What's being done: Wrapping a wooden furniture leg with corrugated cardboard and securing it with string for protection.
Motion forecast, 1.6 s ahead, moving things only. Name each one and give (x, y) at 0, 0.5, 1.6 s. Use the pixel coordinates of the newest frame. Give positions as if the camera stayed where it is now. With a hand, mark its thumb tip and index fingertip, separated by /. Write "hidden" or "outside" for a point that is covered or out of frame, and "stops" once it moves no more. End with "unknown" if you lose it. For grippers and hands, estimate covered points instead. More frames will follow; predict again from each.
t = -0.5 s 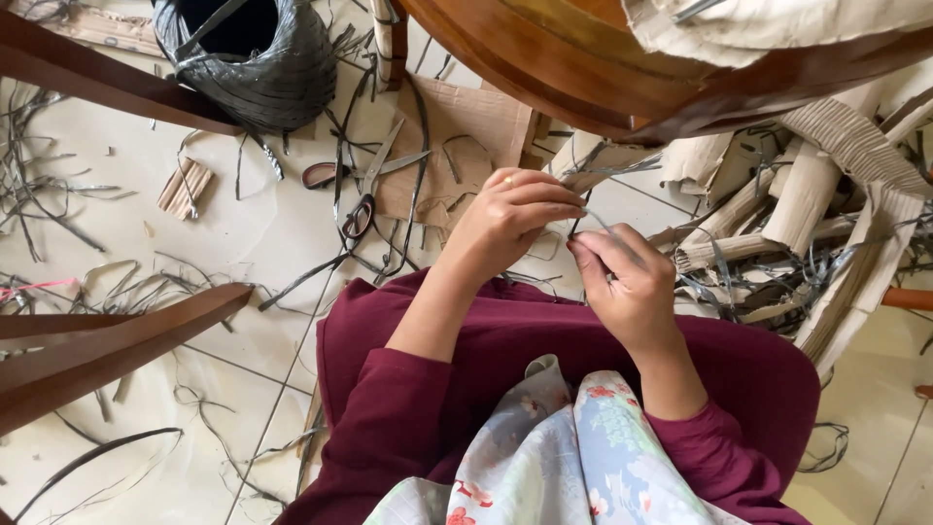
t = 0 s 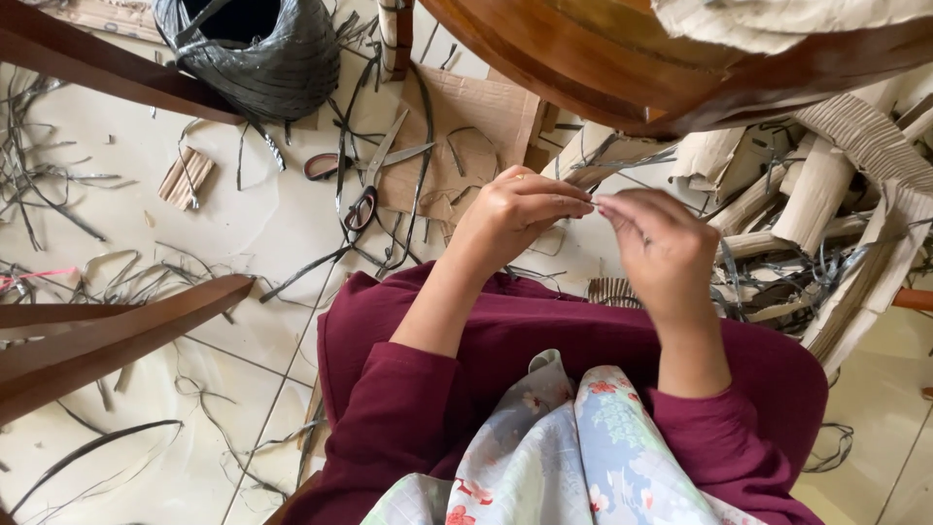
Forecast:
thin dark gray plastic string: (595, 206) (569, 190) (591, 220)
left hand: (573, 205)/(585, 211) (566, 208)/(571, 215) (564, 190)/(546, 207)
right hand: (609, 204)/(602, 194) (580, 194)/(581, 184) (608, 218)/(592, 211)

